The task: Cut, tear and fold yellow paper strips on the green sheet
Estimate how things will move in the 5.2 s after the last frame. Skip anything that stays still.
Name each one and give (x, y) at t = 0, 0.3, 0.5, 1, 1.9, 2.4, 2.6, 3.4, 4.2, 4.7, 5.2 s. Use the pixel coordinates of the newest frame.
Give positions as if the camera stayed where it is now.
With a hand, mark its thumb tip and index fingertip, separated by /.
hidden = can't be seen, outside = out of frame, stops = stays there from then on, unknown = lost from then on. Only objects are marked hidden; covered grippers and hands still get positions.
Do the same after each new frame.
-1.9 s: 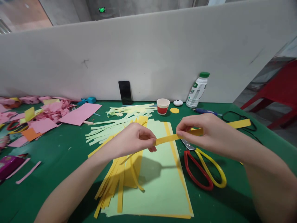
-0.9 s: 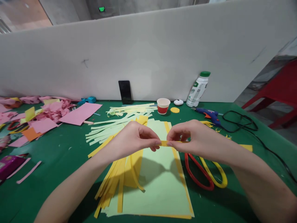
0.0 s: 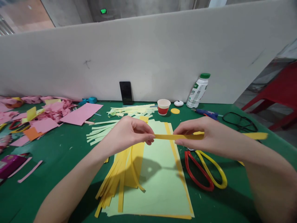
long yellow paper strip: (182, 137) (194, 133) (198, 132) (202, 148) (202, 147) (202, 144) (201, 133) (183, 143) (177, 145) (170, 151) (169, 147)
left hand: (155, 137)/(155, 141) (153, 128)/(152, 132) (148, 117)/(147, 121) (163, 142)/(166, 146) (167, 141)/(168, 144) (156, 136)/(159, 139) (149, 123)/(149, 126) (163, 137)/(162, 145) (153, 135)/(148, 144) (165, 148)/(162, 152) (158, 142)/(155, 153)
right hand: (175, 140)/(177, 146) (178, 135)/(180, 145) (178, 133)/(181, 143) (168, 144)/(170, 155) (171, 142)/(175, 154) (173, 138)/(177, 150) (180, 135)/(184, 146) (165, 138)/(166, 139) (176, 144)/(182, 148) (169, 150)/(173, 154) (177, 146)/(181, 151)

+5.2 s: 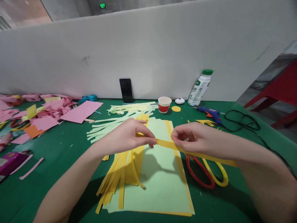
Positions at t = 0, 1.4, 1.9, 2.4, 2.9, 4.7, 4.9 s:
long yellow paper strip: (169, 145) (164, 139) (166, 144) (173, 142) (167, 149) (161, 139) (160, 142)
left hand: (159, 140)/(156, 151) (160, 138)/(155, 149) (164, 142)/(159, 153) (153, 137)/(149, 148) (167, 151)/(163, 147) (162, 138)/(156, 147) (164, 142)/(156, 152)
right hand: (178, 144)/(182, 150) (169, 138)/(169, 142) (172, 145)/(172, 149) (189, 144)/(194, 148) (182, 148)/(189, 153) (191, 121)/(191, 126) (171, 138)/(168, 145)

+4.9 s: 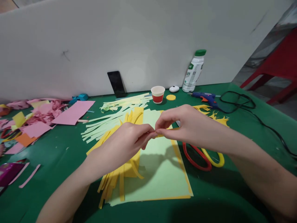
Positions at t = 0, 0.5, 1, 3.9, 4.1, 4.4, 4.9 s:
long yellow paper strip: (151, 134) (151, 132) (137, 124) hidden (157, 147) (155, 146) (143, 151)
left hand: (155, 134)/(148, 144) (149, 131)/(147, 139) (139, 124)/(137, 133) unknown
right hand: (161, 129)/(159, 136) (176, 129)/(179, 134) (192, 109)/(196, 115) unknown

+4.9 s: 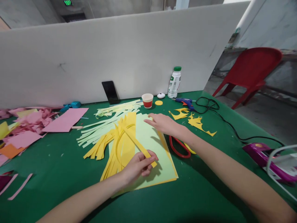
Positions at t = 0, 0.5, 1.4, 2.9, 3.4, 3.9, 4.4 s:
long yellow paper strip: (138, 144) (131, 136) (124, 144) (121, 136) (126, 136) (131, 135) (134, 138)
scissors with red and yellow handles: (178, 142) (178, 142) (178, 142) hidden (171, 154) (171, 159) (176, 166)
left hand: (158, 157)/(156, 161) (147, 148)/(148, 151) (139, 160)/(140, 160) (143, 135)/(146, 135) (145, 140)/(148, 136) (147, 139)/(148, 139) (152, 148)/(154, 146)
right hand: (145, 121)/(148, 121) (156, 135)/(152, 136) (149, 126)/(150, 122) unknown

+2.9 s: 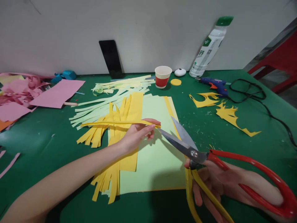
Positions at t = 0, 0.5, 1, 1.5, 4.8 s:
long yellow paper strip: (123, 123) (131, 126) (140, 127) (145, 133) (152, 135)
scissors with red and yellow handles: hidden (206, 167) (215, 184) (214, 188) hidden
left hand: (155, 126)/(160, 126) (160, 135)/(164, 129) (166, 138)/(169, 139) (175, 155)/(181, 153) (172, 150)/(168, 156)

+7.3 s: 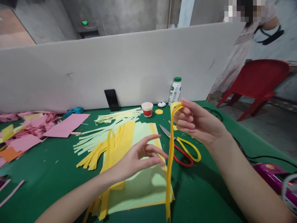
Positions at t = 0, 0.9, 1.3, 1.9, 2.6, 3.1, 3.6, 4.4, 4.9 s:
long yellow paper strip: (171, 152) (150, 167) (149, 168) (156, 168) (142, 179) (144, 175) (147, 176) (150, 175) (149, 175)
left hand: (161, 161)/(162, 138) (144, 134)/(148, 140) (148, 138)/(145, 145) outside (139, 150)/(129, 156) (140, 153)/(128, 158) (140, 152)/(129, 160) (141, 154)/(132, 160) (140, 152)/(131, 158)
right hand: (179, 99)/(189, 114) (146, 126)/(156, 135) (141, 133)/(147, 134) (149, 123)/(151, 126) (137, 146)/(141, 151) (138, 148)/(141, 153) (139, 147)/(141, 153) stops

